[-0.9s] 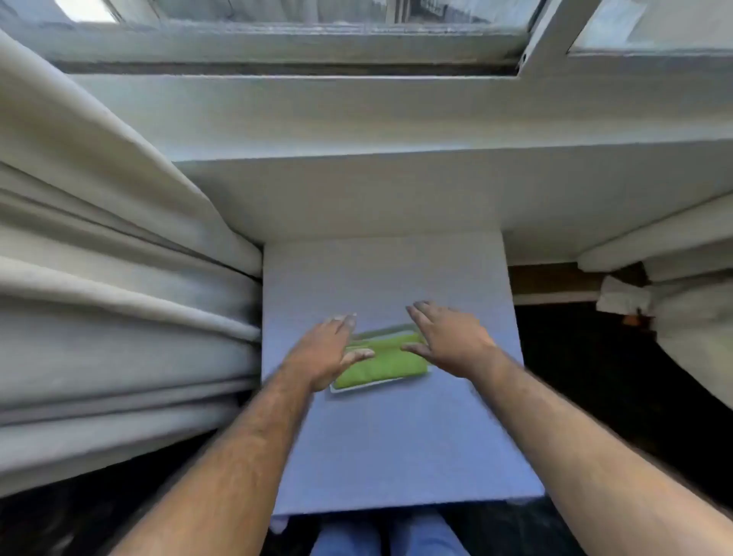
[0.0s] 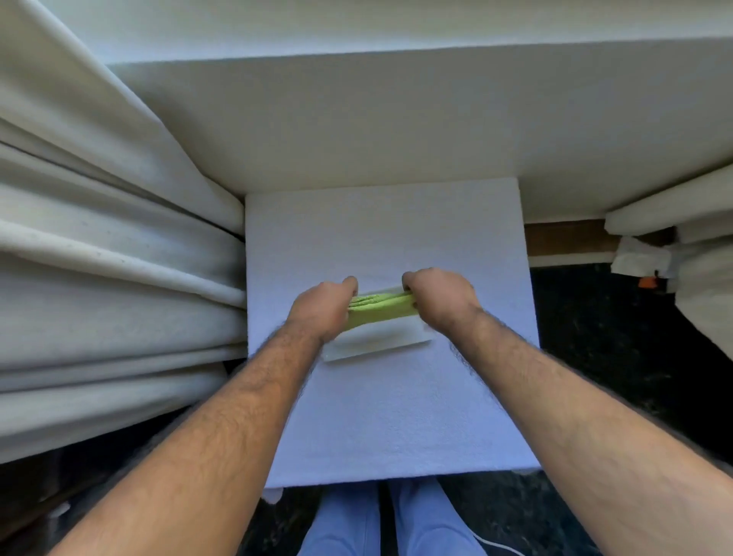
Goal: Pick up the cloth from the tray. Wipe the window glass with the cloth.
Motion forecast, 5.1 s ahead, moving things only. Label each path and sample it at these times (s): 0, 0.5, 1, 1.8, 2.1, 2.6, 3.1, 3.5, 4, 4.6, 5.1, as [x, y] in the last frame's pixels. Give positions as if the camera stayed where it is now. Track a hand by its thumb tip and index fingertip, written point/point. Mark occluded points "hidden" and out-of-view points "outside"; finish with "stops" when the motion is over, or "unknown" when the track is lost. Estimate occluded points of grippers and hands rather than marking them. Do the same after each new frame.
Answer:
folded green cloth: [380, 307] outside hidden hidden hidden hidden hidden hidden hidden hidden hidden
left hand: [335, 306]/[346, 297] outside unknown
right hand: [431, 296]/[413, 291] outside unknown

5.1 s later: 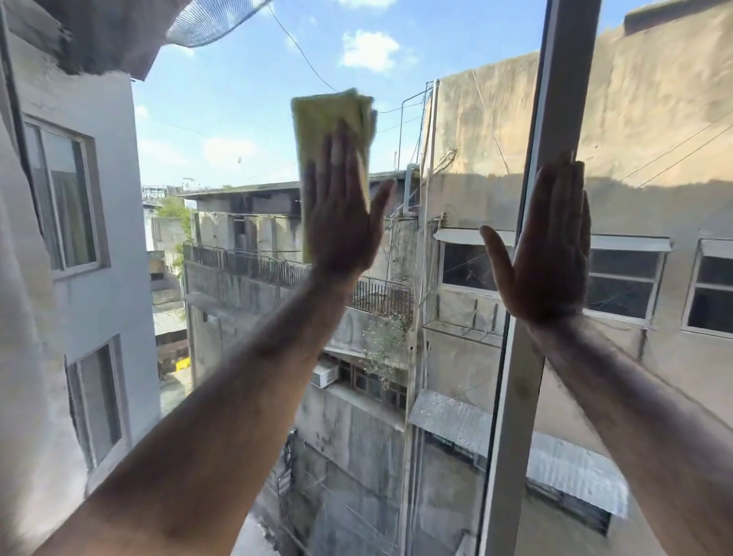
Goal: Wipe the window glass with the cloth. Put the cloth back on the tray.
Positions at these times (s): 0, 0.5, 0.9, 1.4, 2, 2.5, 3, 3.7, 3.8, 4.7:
folded green cloth: [333, 172] [290, 211] [351, 303] [403, 277] [387, 173] [400, 236] [390, 240] [378, 268] [372, 300] outside
left hand: [392, 175]/[346, 130] [339, 224]/[297, 176] [381, 350]/[375, 294] [430, 329]/[438, 272] [436, 194]/[406, 140] [373, 211]/[390, 183] [386, 206]/[369, 190] [309, 248]/[313, 253] [302, 282]/[308, 283] outside
right hand: [493, 219]/[564, 168] [492, 217]/[563, 168] [492, 216]/[564, 166] [493, 217]/[565, 166] [494, 218]/[565, 167] [494, 216]/[563, 166] [494, 216]/[561, 166] [422, 267]/[432, 265] [420, 296]/[430, 289] outside

